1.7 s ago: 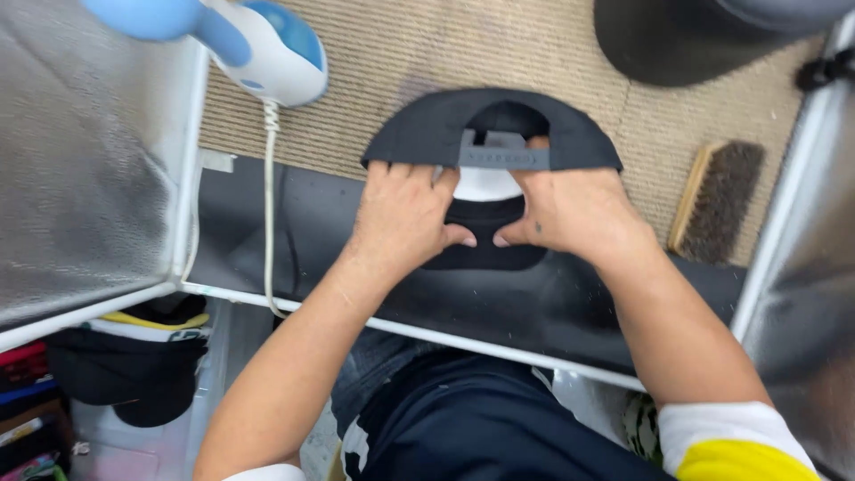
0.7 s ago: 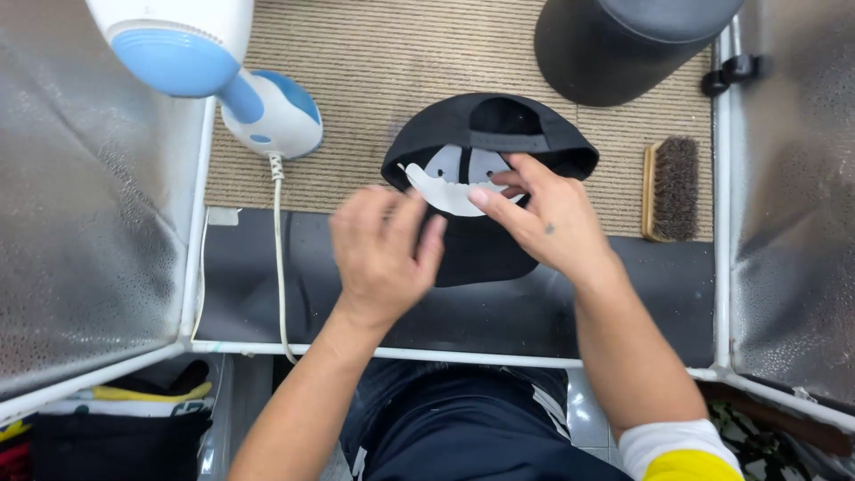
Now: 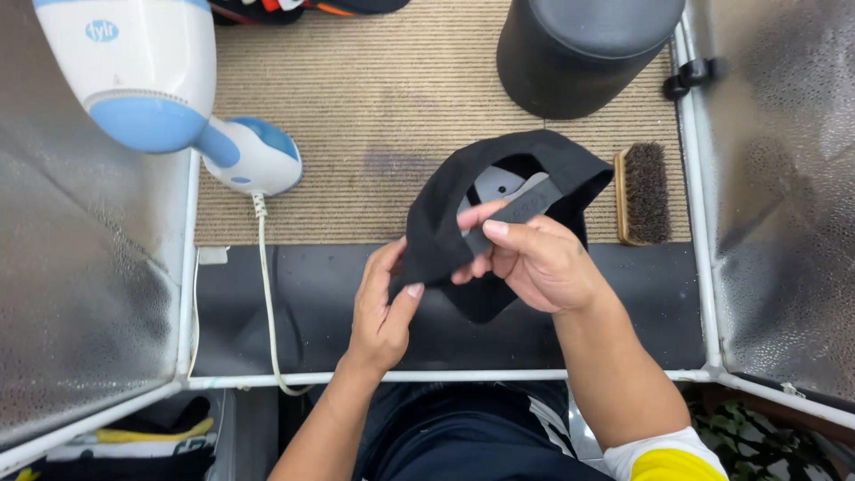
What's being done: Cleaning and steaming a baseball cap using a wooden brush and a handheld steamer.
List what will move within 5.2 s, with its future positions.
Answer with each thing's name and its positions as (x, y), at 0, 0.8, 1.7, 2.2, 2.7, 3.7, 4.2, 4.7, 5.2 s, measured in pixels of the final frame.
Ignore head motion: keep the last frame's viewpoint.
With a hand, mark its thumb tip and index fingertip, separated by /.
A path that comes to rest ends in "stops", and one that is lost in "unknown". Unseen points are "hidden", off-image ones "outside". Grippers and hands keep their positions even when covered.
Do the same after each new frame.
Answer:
black baseball cap with orange logo: (497, 214) (490, 259) (532, 219) (594, 55) (495, 180) (492, 184) (496, 202) (492, 200) (488, 206)
black cylindrical cap mold: (583, 48) (583, 48) (583, 48) (524, 58) (462, 69) hidden hidden hidden hidden
left hand: (413, 285)/(404, 240) (427, 309)/(402, 247) (467, 173)/(448, 163) outside (433, 106)/(396, 139) (439, 61)/(437, 42) (455, 79)/(446, 95) (370, 129)/(370, 146) (448, 281)/(407, 245)
right hand: (495, 230)/(460, 220) (507, 280)/(481, 230) (611, 184)/(611, 81) outside (555, 80)/(554, 84) (533, 59)/(526, 65) (509, 81)/(488, 77) (508, 79)/(495, 88) (497, 97)/(486, 93)

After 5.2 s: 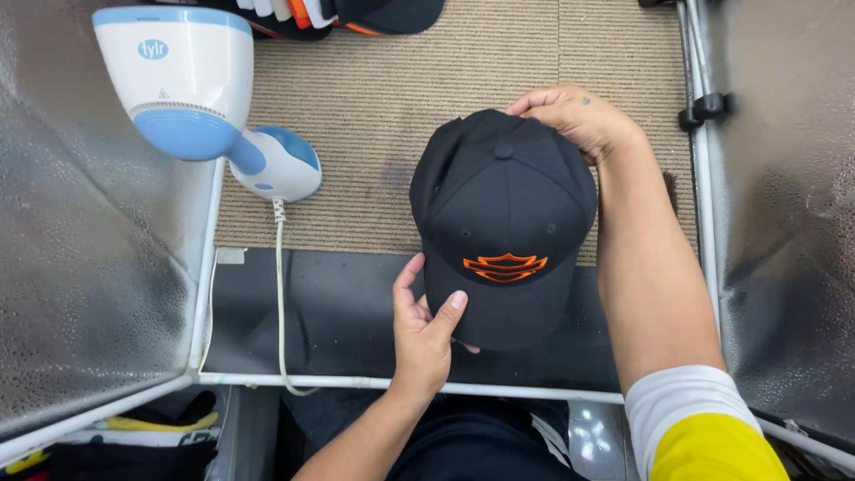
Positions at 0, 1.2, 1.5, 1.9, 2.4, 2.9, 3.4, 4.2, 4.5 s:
black baseball cap with orange logo: (502, 224) (476, 193) stops
wooden bristle brush: (669, 194) (669, 194) (669, 194) (669, 194) (669, 194) (669, 194) (669, 194) (669, 194) (639, 220)
left hand: (459, 296)/(421, 257) (438, 277)/(403, 244) (438, 277)/(402, 246) (439, 273)/(413, 252) (436, 276)/(411, 246) (437, 272)/(412, 246) (436, 268)/(411, 248) (438, 272)/(421, 253) (448, 275)/(403, 237)
right hand: (517, 120)/(506, 115) (565, 179)/(571, 130) (566, 147)/(566, 131) (567, 171)/(565, 131) (521, 90)/(515, 87) (459, 109)/(456, 112) (557, 150)/(539, 111) (563, 180)/(561, 147) (614, 171)/(651, 146)

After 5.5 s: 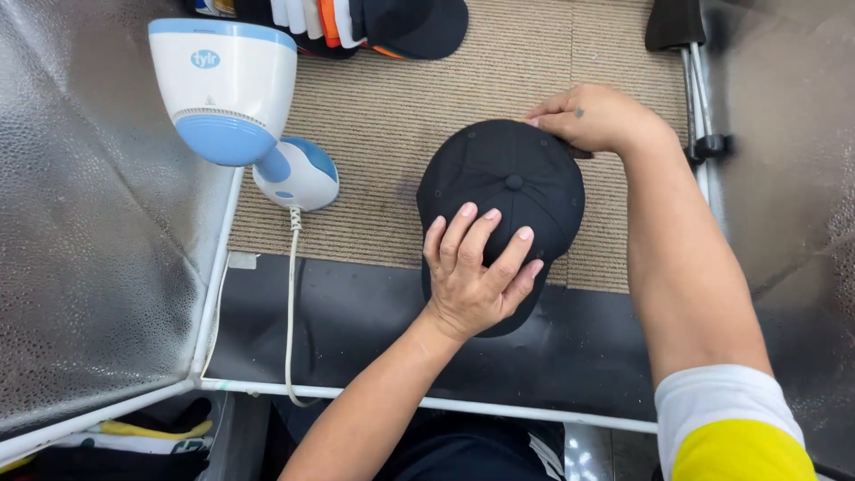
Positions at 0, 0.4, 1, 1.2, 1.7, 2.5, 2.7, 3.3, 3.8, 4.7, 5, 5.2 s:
wooden bristle brush: (568, 144) (523, 105) (526, 99) (466, 146) (539, 131) (635, 169) (604, 227) (612, 206) (586, 166) (529, 177) (498, 121) (545, 133)
left hand: (537, 261)/(527, 232) (540, 247)/(530, 217) (538, 249)/(533, 222) (535, 248)/(529, 220) (537, 250)/(531, 220) (537, 253)/(533, 220) (540, 256)/(535, 223) (541, 258)/(535, 228) (539, 256)/(531, 223) (492, 215)/(482, 133) (475, 157)/(482, 115) (531, 134)/(539, 112)
right hand: (535, 116)/(530, 114) (524, 115)/(517, 94) (533, 100)/(530, 90) (495, 148)/(485, 125) (521, 145)/(508, 125) (596, 184)/(600, 155) (597, 223)/(597, 205) (589, 194)/(591, 159) (578, 174)/(580, 147) (475, 275)/(489, 251) (485, 263)/(492, 252) (487, 259)/(496, 248)

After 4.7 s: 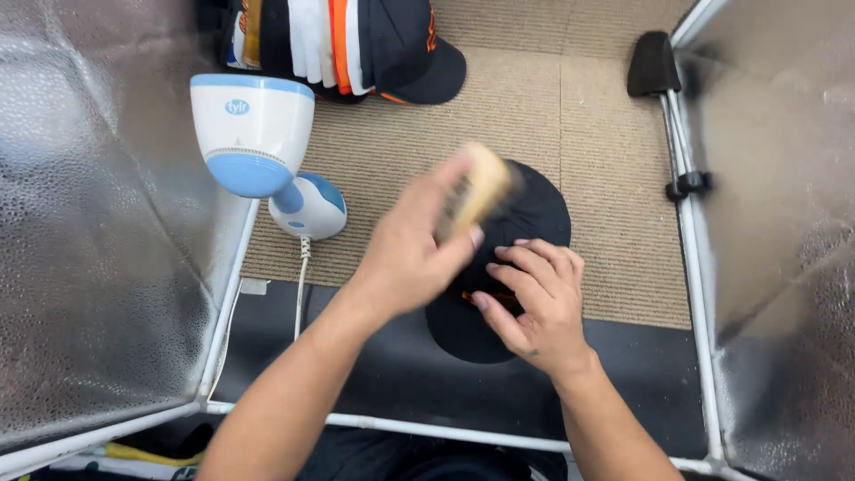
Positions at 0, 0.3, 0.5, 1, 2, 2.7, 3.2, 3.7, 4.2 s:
wooden bristle brush: (473, 195) (471, 147) (531, 154) (493, 187) (406, 245) (406, 238) (408, 243) (410, 226) (420, 260)
left hand: (484, 240)/(474, 168) (470, 190)/(476, 152) (522, 169)/(529, 150) (490, 199)/(489, 170) (414, 253)/(395, 223) (422, 258)/(402, 225) (412, 243)/(394, 220) (404, 231)/(389, 212) (417, 275)/(399, 245)
right hand: (470, 295)/(483, 273) (480, 286)/(486, 275) (482, 282)/(490, 272) (476, 276)/(484, 266) (479, 270)/(511, 220) (482, 269)/(511, 223) (485, 266)/(512, 219) (481, 271)/(487, 244) (482, 270)/(490, 244)

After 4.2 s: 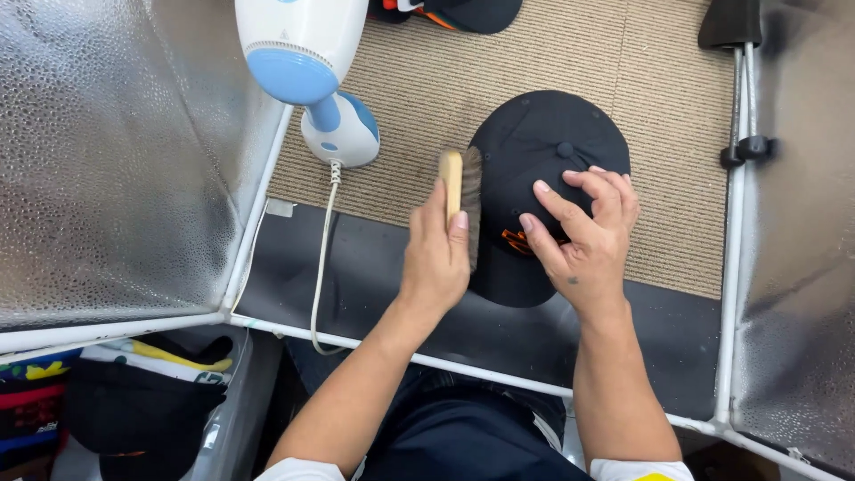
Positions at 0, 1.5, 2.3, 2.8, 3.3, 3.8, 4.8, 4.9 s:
wooden bristle brush: (458, 200) (488, 93) (555, 81) (518, 80) (474, 113) (469, 122) (661, 104) (590, 118)
left hand: (455, 215)/(436, 183) (505, 121)/(499, 89) (546, 130)/(558, 103) (520, 75)/(529, 73) (520, 89)/(513, 94) (463, 133)/(460, 127) (510, 96)/(517, 88) (526, 83)/(536, 75)
right hand: (524, 215)/(538, 188) (524, 222)/(536, 195) (528, 225)/(538, 197) (529, 220)/(538, 198) (526, 221)/(541, 195) (523, 222)/(539, 198) (660, 125)/(668, 105) (614, 137)/(623, 100)

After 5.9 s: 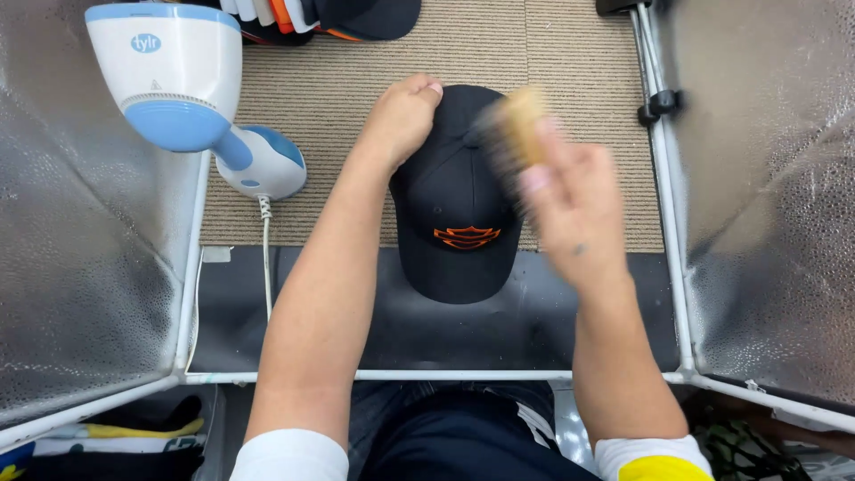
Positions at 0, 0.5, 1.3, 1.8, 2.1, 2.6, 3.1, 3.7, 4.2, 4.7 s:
wooden bristle brush: (518, 144) (547, 186) (477, 233) (485, 270) (523, 270) (510, 279) (448, 271) (405, 275) (516, 271) (460, 266)
left hand: (436, 92)/(448, 93) (436, 94)/(446, 91) (435, 92)/(445, 90) (437, 95)/(448, 91) (437, 90)/(448, 106) (434, 93)/(404, 110) (437, 90)/(441, 105) (436, 93)/(445, 92) (430, 80)/(435, 79) (431, 274)/(431, 260)
right hand: (525, 187)/(534, 142) (562, 207)/(583, 167) (494, 262)/(504, 234) (497, 291)/(498, 270) (528, 295)/(537, 275) (525, 298)/(531, 274) (457, 301)/(457, 278) (412, 305)/(405, 277) (528, 294)/(537, 267) (483, 277)/(483, 264)

